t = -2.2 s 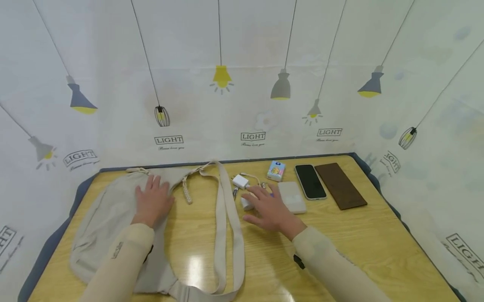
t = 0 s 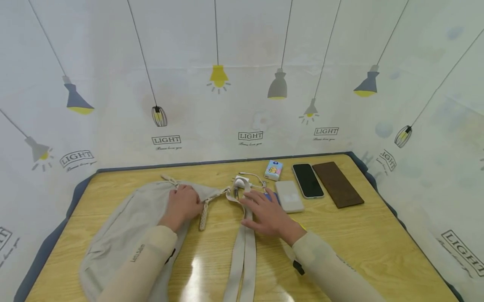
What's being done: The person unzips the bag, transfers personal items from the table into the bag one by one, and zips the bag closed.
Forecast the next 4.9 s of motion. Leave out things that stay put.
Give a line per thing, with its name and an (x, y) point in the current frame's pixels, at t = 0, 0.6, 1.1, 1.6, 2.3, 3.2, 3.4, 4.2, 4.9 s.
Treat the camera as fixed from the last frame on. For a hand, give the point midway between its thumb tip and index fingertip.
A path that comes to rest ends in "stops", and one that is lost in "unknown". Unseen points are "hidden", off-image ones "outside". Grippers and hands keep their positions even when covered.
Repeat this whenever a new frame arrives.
beige shoulder bag: (135, 240) (140, 240) (142, 237) (150, 237) (169, 234) stops
left hand: (202, 203) (211, 202) (227, 196) (219, 178) (218, 166) (214, 165) stops
right hand: (242, 207) (243, 206) (245, 205) (239, 199) (218, 177) stops

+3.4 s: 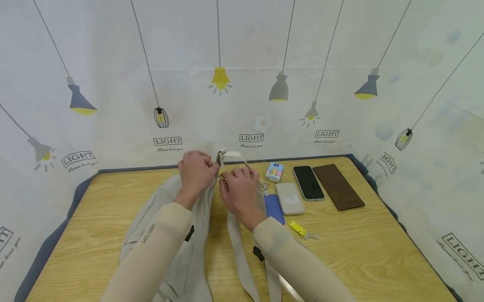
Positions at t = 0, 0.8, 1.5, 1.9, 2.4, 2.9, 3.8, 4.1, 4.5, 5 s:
beige shoulder bag: (170, 235) (170, 234) (170, 235) (171, 235) (172, 235) (184, 235) (189, 234) (192, 230) (190, 231) (188, 230)
left hand: (217, 166) (217, 168) (215, 168) (216, 166) (215, 167) (210, 164) (207, 169) (193, 164) (205, 181) (214, 200)
right hand: (224, 176) (223, 176) (222, 178) (224, 178) (226, 181) (227, 186) (225, 196) (224, 210) (224, 208) (227, 206)

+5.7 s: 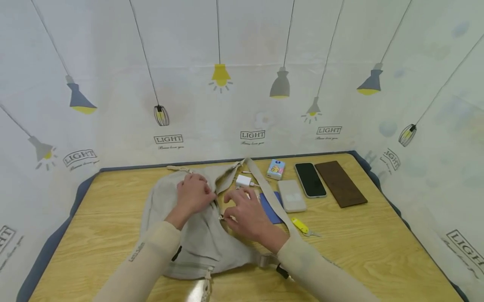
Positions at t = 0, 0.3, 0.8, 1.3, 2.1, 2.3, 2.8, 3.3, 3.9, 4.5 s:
beige shoulder bag: (191, 226) (189, 223) (187, 223) (188, 225) (183, 228) (180, 231) (184, 231) (190, 215) (185, 220) (185, 226)
left hand: (214, 193) (209, 189) (205, 189) (205, 191) (200, 194) (199, 200) (204, 188) (172, 171) (160, 172) (179, 178)
right hand: (228, 213) (231, 224) (231, 227) (218, 197) (216, 202) (219, 201) (219, 196) (233, 193) (234, 199) (231, 200)

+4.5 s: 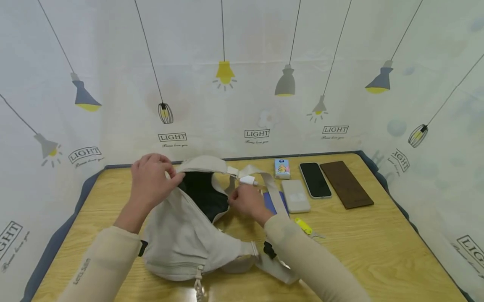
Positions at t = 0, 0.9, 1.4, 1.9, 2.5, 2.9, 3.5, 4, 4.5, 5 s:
long brown wallet: (346, 184) (346, 184) (346, 184) (346, 184) (346, 183) (345, 183) (343, 183) (339, 169) (285, 177) (236, 207)
left hand: (182, 177) (183, 177) (185, 179) (185, 179) (184, 180) (185, 180) (185, 181) (186, 182) (188, 182) (191, 182)
right hand: (234, 200) (262, 183) (306, 176) (332, 180) (343, 184) (344, 187) (348, 179) (345, 166) (292, 170) (244, 193)

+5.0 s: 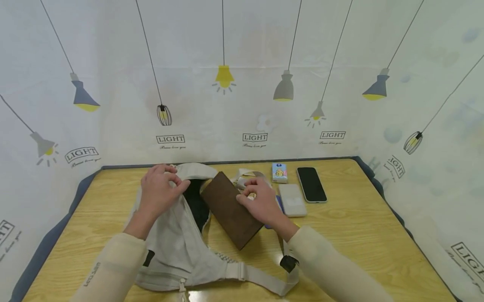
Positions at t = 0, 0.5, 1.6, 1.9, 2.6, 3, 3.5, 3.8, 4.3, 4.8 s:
long brown wallet: (232, 210) (210, 207) (201, 208) (204, 213) hidden hidden hidden hidden hidden hidden
left hand: (188, 184) (189, 187) (194, 187) (198, 184) (200, 183) (197, 182) (194, 181) (191, 180) stops
right hand: (241, 196) (218, 195) (207, 203) (206, 202) (205, 205) (207, 208) (206, 207) (209, 205) (225, 196) (254, 185)

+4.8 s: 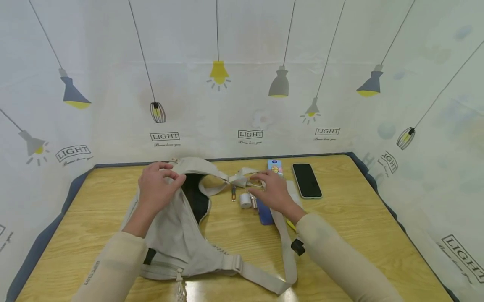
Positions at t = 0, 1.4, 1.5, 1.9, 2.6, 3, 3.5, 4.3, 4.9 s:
right hand: (250, 182) (309, 183) (309, 184) (307, 185) (304, 187) (307, 183) stops

